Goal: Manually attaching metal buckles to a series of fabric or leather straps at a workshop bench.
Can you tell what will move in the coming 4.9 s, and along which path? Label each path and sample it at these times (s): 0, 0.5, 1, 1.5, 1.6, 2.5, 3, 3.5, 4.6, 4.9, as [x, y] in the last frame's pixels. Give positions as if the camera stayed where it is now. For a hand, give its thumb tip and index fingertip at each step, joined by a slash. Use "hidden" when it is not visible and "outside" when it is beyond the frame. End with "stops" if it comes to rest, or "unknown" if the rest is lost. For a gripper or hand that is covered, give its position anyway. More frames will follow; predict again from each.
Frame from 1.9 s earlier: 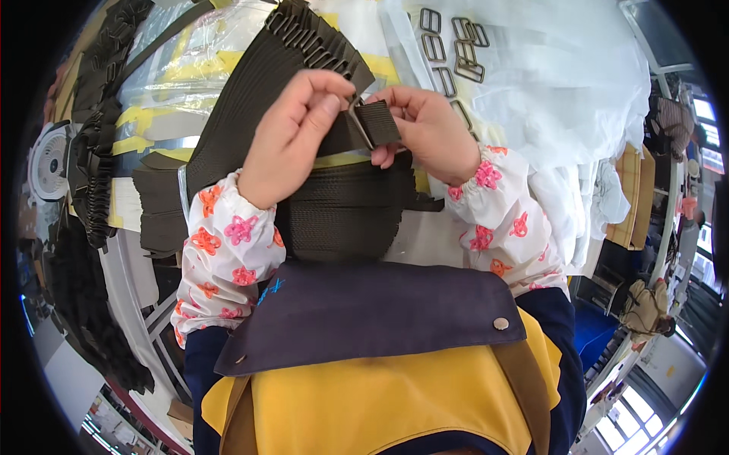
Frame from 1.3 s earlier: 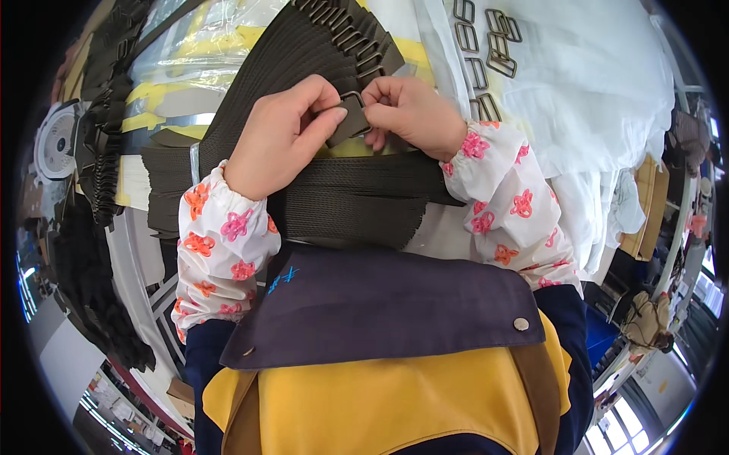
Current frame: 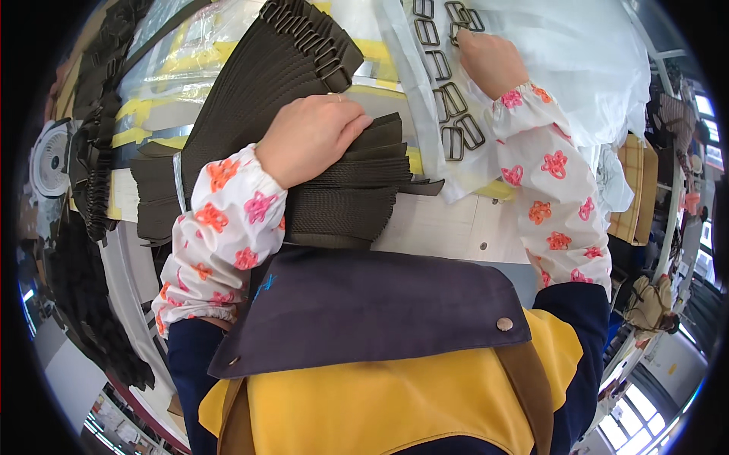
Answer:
olive webbing strap: [370, 125] [375, 113] [342, 89] [350, 122] [306, 120] [329, 127] [311, 120] [315, 115] [329, 99] [329, 99]
metal slide buckle: [458, 41] [417, 82] [347, 93] [338, 97] [336, 97] hidden hidden [324, 111] [346, 94] [346, 94]
left hand: [362, 121]/[355, 119] [381, 123]/[375, 115] [341, 59]/[344, 65] [346, 107]/[345, 100] [310, 108]/[309, 102] [330, 113]/[323, 106] [316, 87]/[315, 69] [317, 84]/[318, 76] [346, 126]/[344, 111] [369, 125]/[365, 120]
right hand: [467, 54]/[470, 49] [437, 77]/[415, 69] [366, 90]/[368, 69] [347, 114]/[334, 88] [335, 106]/[336, 101] [356, 107]/[354, 102] [333, 106]/[333, 105] [326, 133]/[328, 124] [460, 40]/[457, 34] [479, 41]/[473, 34]

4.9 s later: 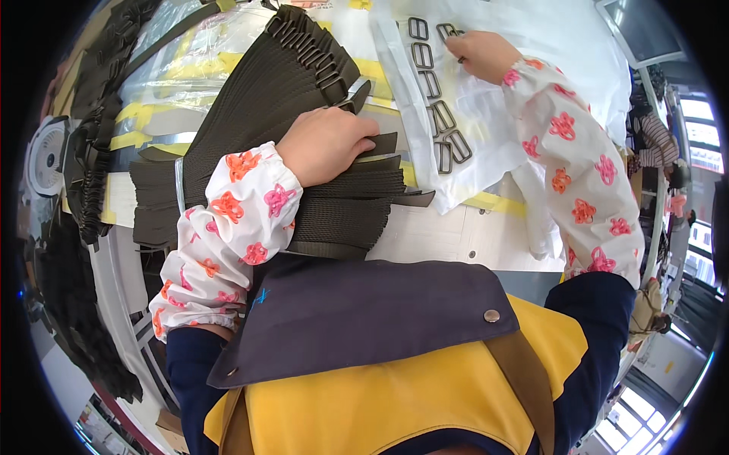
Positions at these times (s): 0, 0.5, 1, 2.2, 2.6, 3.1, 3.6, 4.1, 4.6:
olive webbing strap: [374, 144] [341, 103] [342, 117] [321, 144] [298, 148] [315, 97] [319, 116] hidden hidden
olive webbing strap: hidden hidden hidden hidden hidden hidden [371, 165] [371, 127] [349, 122]
metal slide buckle: [458, 50] [401, 91] [368, 98] [308, 113] [302, 128] [331, 93] [344, 108] hidden hidden
metal slide buckle: [442, 116] [442, 116] [442, 116] [442, 116] [442, 116] [442, 116] [447, 118] [442, 116] [394, 111]
left hand: [365, 137]/[361, 133] [333, 94]/[334, 92] [333, 104]/[337, 104] [307, 140]/[303, 130] [293, 137]/[287, 122] [329, 107]/[327, 89] [361, 164]/[352, 162] [359, 129]/[361, 120] [339, 108]/[341, 103]
right hand: [468, 58]/[463, 51] [404, 68]/[386, 64] [372, 70]/[360, 55] [318, 122]/[320, 118] [308, 139]/[316, 134] [435, 95]/[442, 82] [449, 115]/[457, 105] [466, 117]/[456, 106] [416, 111]/[413, 91]

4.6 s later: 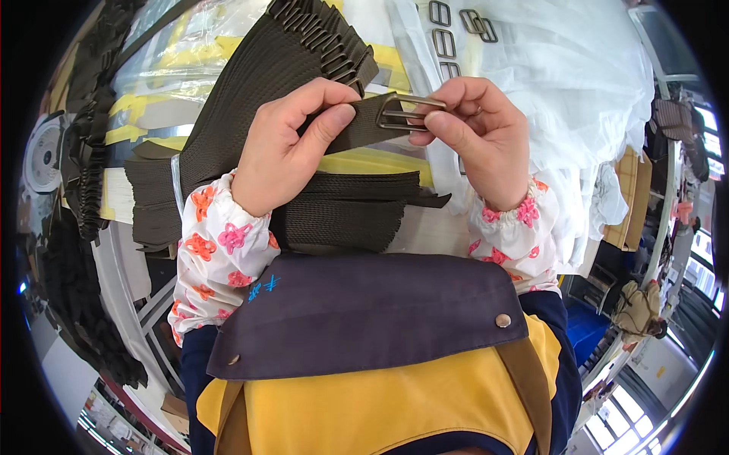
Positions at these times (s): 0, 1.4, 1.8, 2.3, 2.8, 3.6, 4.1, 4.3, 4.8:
olive webbing strap: [359, 123] [345, 134] [360, 135] [309, 141] [331, 91] [322, 103] hidden hidden hidden
olive webbing strap: hidden hidden hidden hidden hidden [383, 169] [373, 106] [368, 135] [382, 151]
metal slide buckle: [410, 113] [364, 124] [347, 127] [319, 123] [350, 87] [348, 92] hidden hidden hidden
metal slide buckle: [477, 148] [477, 148] [477, 148] [477, 148] [485, 140] [497, 128] [437, 124] [404, 131] [371, 141]
left hand: [348, 107]/[350, 100] [336, 100]/[334, 105] [334, 130]/[333, 113] [307, 131]/[297, 122] [349, 102]/[329, 93] [373, 166]/[365, 160] [363, 106]/[367, 99] [368, 120]/[374, 117] [354, 139]/[352, 129]
right hand: [436, 115]/[433, 92] [378, 119]/[367, 111] [346, 122]/[342, 111] [321, 136]/[330, 132] [436, 99]/[437, 89] [485, 128]/[492, 122] [449, 111]/[440, 110] [416, 110]/[403, 117] [358, 126]/[359, 123]

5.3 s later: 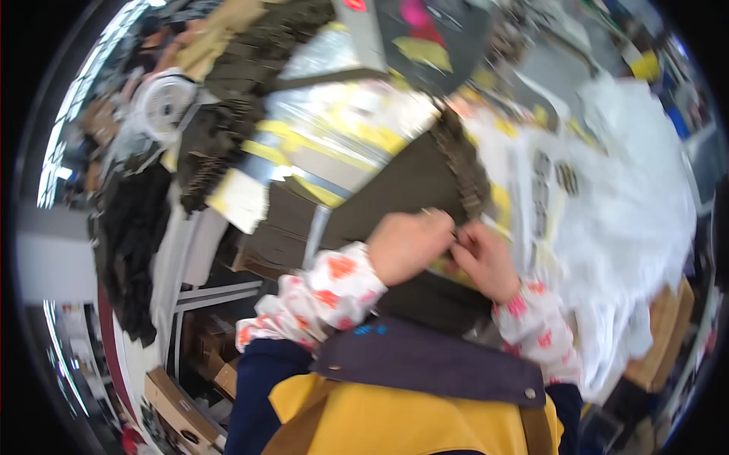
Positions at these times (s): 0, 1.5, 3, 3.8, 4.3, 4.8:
olive webbing strap: [451, 245] [439, 217] hidden hidden hidden hidden
olive webbing strap: hidden [455, 281] [475, 269] [487, 293] [483, 276] [489, 268]
metal slide buckle: [532, 290] [532, 290] [518, 270] [520, 264] [504, 249] [491, 266]
left hand: [445, 239]/[440, 234] [451, 275]/[445, 269] [470, 263]/[473, 258] [502, 275]/[491, 269] [496, 265]/[488, 263] [491, 247]/[482, 249]
right hand: [452, 247]/[460, 247] [544, 279]/[550, 272] [525, 276]/[531, 256] [512, 265]/[509, 254] [511, 257]/[514, 242] [509, 256]/[501, 257]

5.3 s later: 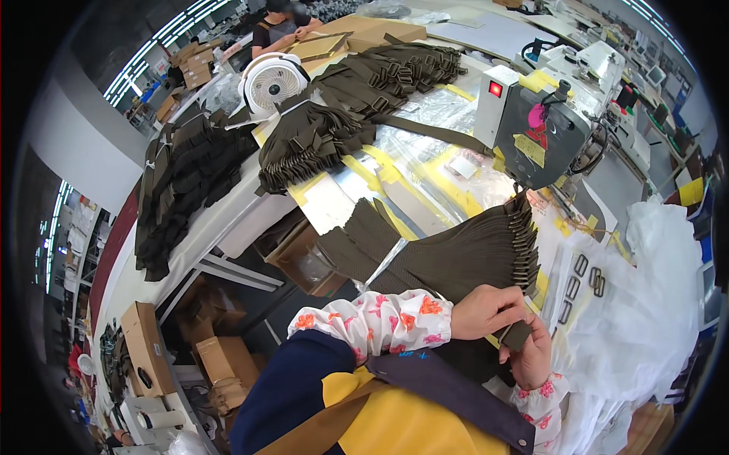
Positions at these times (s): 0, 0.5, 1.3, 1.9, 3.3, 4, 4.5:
olive webbing strap: [515, 336] [495, 317] [495, 302] [493, 290] hidden hidden hidden
olive webbing strap: hidden hidden hidden [493, 347] [507, 321] [494, 321] [493, 326]
metal slide buckle: [505, 336] [500, 294] [496, 309] [510, 295] hidden hidden hidden
metal slide buckle: [564, 312] [564, 312] [564, 312] [560, 305] [545, 327] [505, 324] [491, 320]
left hand: [523, 314]/[519, 309] [497, 309]/[504, 305] [503, 303]/[501, 297] [498, 342]/[494, 336] [514, 309]/[516, 307] [513, 306]/[515, 305] [496, 316]/[505, 310]
right hand: [525, 323]/[517, 322] [500, 296]/[500, 295] [525, 314]/[529, 310] [562, 301]/[570, 296] [550, 336]/[551, 329] [517, 315]/[519, 308] [493, 305]/[492, 299]

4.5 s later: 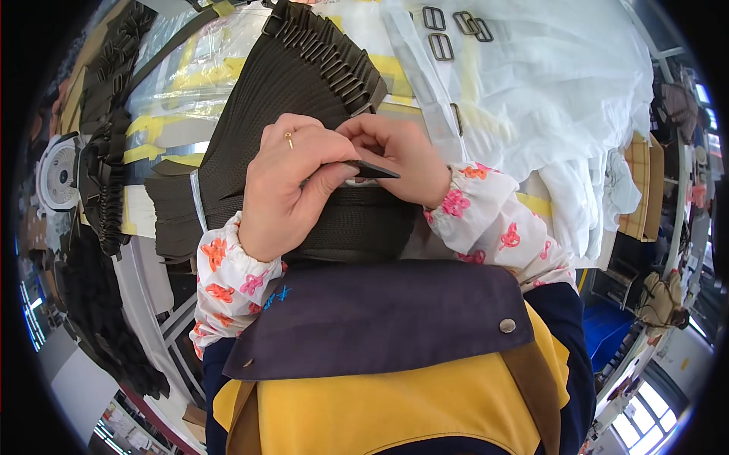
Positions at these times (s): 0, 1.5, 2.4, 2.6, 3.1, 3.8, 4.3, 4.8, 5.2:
olive webbing strap: [367, 169] [337, 136] hidden hidden hidden hidden hidden hidden hidden
olive webbing strap: hidden [397, 184] [380, 148] [364, 130] [359, 150] [349, 174] [331, 170] [337, 142] [324, 146]
metal slide buckle: [355, 166] [363, 132] hidden hidden hidden hidden hidden hidden hidden
metal slide buckle: [456, 118] [459, 118] [441, 104] [402, 115] [384, 139] [333, 141] [337, 155] [363, 140] [359, 134]
left hand: [346, 164]/[347, 149] [388, 183]/[383, 181] [364, 139]/[363, 132] [347, 125]/[345, 117] [349, 136]/[353, 127] [335, 170]/[328, 160] [327, 158]/[319, 152] [357, 158]/[339, 118] [294, 152]/[258, 69]
right hand: [343, 147]/[338, 140] [465, 109]/[462, 98] [454, 101]/[445, 80] [419, 112]/[404, 96] [396, 127]/[392, 147] [344, 149]/[349, 145] [340, 167]/[350, 159] [409, 128]/[412, 122] [394, 134]/[397, 118]

